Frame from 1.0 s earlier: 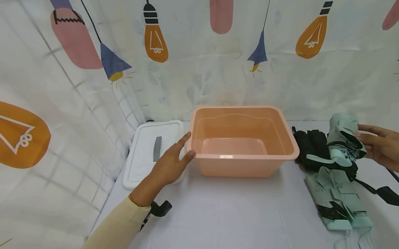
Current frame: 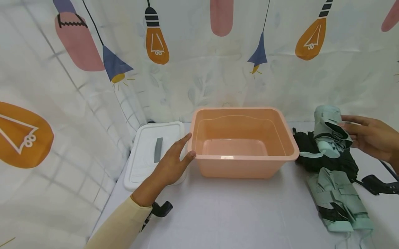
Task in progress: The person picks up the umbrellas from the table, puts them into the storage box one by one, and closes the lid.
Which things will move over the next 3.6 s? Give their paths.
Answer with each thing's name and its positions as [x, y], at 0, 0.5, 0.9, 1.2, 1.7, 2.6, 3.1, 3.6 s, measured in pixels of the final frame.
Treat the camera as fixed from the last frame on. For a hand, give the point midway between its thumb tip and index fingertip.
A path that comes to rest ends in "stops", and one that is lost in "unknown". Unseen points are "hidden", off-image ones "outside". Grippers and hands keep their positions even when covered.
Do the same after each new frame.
mint green folded umbrella with black lining: [330, 130] [325, 126] [314, 124] [309, 123] [298, 123] [289, 125] [258, 148] [258, 148]
right hand: [337, 121] [332, 115] [320, 113] [314, 112] [301, 111] [290, 111] [291, 110] [297, 114]

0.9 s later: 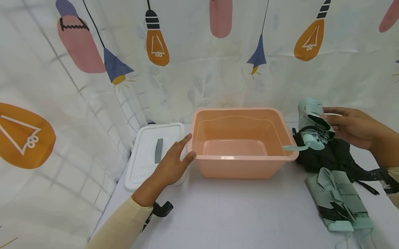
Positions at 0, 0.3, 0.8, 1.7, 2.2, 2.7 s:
mint green folded umbrella with black lining: [313, 124] [308, 123] [297, 123] [288, 125] [257, 148] [257, 148]
right hand: [319, 113] [313, 112] [300, 112] [290, 111] [290, 110] [296, 114]

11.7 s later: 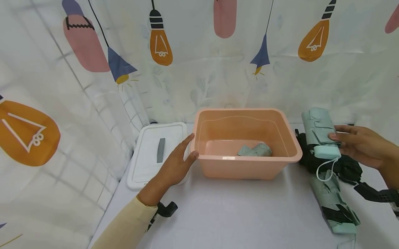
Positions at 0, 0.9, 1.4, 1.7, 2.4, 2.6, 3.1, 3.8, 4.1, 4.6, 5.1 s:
mint green folded umbrella with wrist loop: [321, 133] [303, 128] [294, 127] [291, 127] [267, 139] [233, 147] stops
right hand: [330, 131] [309, 126] [300, 124] [297, 124] [292, 121] [295, 121] [302, 127] [319, 139] [328, 145] [340, 159] [348, 172]

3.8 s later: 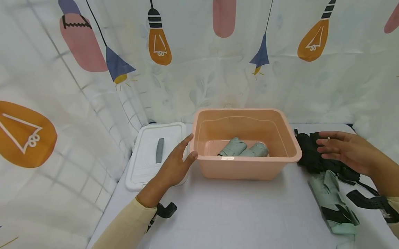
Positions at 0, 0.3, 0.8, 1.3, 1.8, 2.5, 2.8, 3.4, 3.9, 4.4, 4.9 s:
right hand: [319, 139] [328, 145] [339, 159] [347, 172] [344, 183] [340, 196] [339, 198] [336, 197] [331, 197] [328, 196] [326, 194]

